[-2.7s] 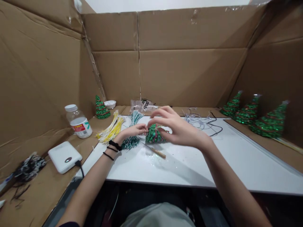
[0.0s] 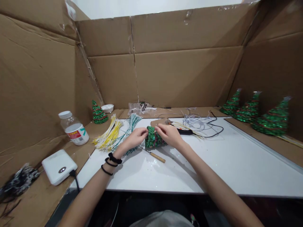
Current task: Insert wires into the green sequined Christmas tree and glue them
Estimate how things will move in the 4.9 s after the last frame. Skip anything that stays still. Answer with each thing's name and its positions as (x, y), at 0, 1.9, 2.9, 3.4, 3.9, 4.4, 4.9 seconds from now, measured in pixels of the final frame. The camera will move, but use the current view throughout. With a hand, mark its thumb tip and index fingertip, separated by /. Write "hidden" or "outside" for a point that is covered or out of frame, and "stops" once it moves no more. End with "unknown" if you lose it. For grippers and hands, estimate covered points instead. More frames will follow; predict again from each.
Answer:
green sequined Christmas tree: (156, 138) (161, 139) (160, 140) (161, 141) (164, 141) (167, 137) (168, 138)
black and orange glue gun: (183, 131) (174, 124) (164, 126) (166, 127) (174, 125) (183, 129) (181, 129)
left hand: (148, 133)/(146, 138) (153, 134)/(154, 137) (151, 134)/(152, 137) (151, 134)/(152, 136) (159, 135)/(156, 141) (160, 126)/(157, 133) (162, 129)/(159, 136)
right hand: (156, 128)/(160, 135) (170, 128)/(171, 128) (160, 131)/(163, 133) (161, 133)/(165, 135) (170, 129)/(170, 130) (180, 131)/(182, 137) (178, 130)/(182, 138)

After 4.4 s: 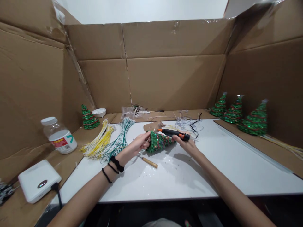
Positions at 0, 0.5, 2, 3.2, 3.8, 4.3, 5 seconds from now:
green sequined Christmas tree: (160, 142) (160, 143) (160, 143) (161, 150) (158, 151) stops
black and orange glue gun: (174, 134) (172, 134) (175, 129) (168, 132) (172, 134) stops
left hand: (152, 131)/(149, 138) (154, 134)/(151, 141) (152, 137)/(150, 143) (152, 150)/(149, 153) (154, 150)/(151, 153) (154, 148)/(151, 152) (154, 149)/(148, 150)
right hand: (172, 135)/(174, 141) (170, 134)/(174, 142) (176, 133)/(175, 132) (175, 133)/(170, 132) (160, 142)/(160, 143) (158, 141)/(160, 144) (155, 143)/(160, 147)

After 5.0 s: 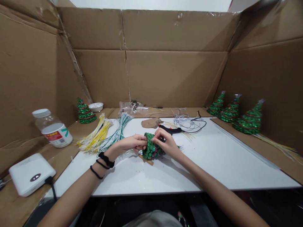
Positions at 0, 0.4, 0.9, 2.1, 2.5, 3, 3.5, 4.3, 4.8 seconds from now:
wooden-handled awl: (146, 160) (146, 160) (146, 160) (146, 160) (146, 160) (146, 160) (146, 160) (140, 160) (176, 127)
left hand: (151, 145)/(145, 146) (152, 143)/(147, 147) (151, 143)/(147, 147) (150, 144)/(145, 146) (150, 144)/(146, 147) (150, 144)/(146, 147) (149, 143)/(146, 147) (150, 133)/(146, 141) (150, 134)/(145, 140)
right hand: (152, 139)/(157, 143) (154, 135)/(151, 131) (152, 138)/(147, 134) (151, 139)/(148, 134) (152, 139)/(148, 134) (153, 139)/(147, 134) (164, 134)/(156, 135) (147, 168)/(143, 169) (173, 128)/(173, 127)

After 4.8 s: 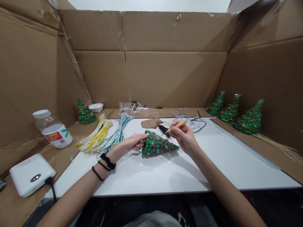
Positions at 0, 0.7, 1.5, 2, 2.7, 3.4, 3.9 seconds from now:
wooden-handled awl: (174, 127) (172, 128) (169, 130) (168, 130) (168, 135) (166, 138) (166, 140)
right hand: (172, 128)/(173, 127) (169, 126)/(167, 131) (165, 130)/(162, 135) (163, 130)/(161, 136) (163, 136)/(161, 140) (159, 138)/(159, 142) (159, 140)/(158, 144)

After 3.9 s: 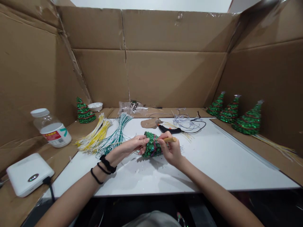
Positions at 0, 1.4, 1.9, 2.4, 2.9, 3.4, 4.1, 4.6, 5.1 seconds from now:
green sequined Christmas tree: (153, 146) (157, 143) (162, 139) (161, 139) (156, 142) (158, 140) stops
wooden-handled awl: (166, 140) (163, 127) (170, 127) (169, 127) (164, 131) (174, 124) (166, 128) (163, 127) (169, 126)
thin pale yellow wire: hidden (137, 138) (148, 135) (142, 131) (136, 134) (136, 135) hidden hidden hidden
left hand: (152, 140)/(146, 144) (129, 125)/(124, 130) (141, 138)/(145, 137) (131, 129)/(129, 133) (131, 134)/(125, 133) (124, 132)/(131, 130) (149, 126)/(149, 132) (143, 123)/(143, 128) (147, 125)/(147, 127)
right hand: (159, 140)/(158, 144) (161, 130)/(160, 134) (168, 127)/(167, 131) (167, 128)/(165, 132) (163, 130)/(160, 132) (182, 120)/(172, 124) (173, 125)/(164, 128) (171, 125)/(162, 127) (175, 124)/(168, 125)

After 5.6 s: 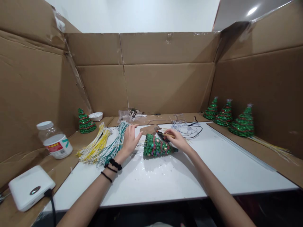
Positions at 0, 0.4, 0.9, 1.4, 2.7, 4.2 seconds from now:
thin pale wire: hidden (157, 120) (157, 120) (157, 120) (152, 94) (154, 99)
left hand: (141, 132)/(140, 129) (142, 133)/(140, 141) (139, 129)/(141, 132) (154, 99)/(156, 102) (154, 95)/(153, 101) (157, 100)/(158, 105)
right hand: (167, 137)/(164, 134) (175, 130)/(171, 130) (166, 121)/(165, 122) (168, 117)/(167, 119) (156, 92)/(155, 95) (155, 94)/(156, 100)

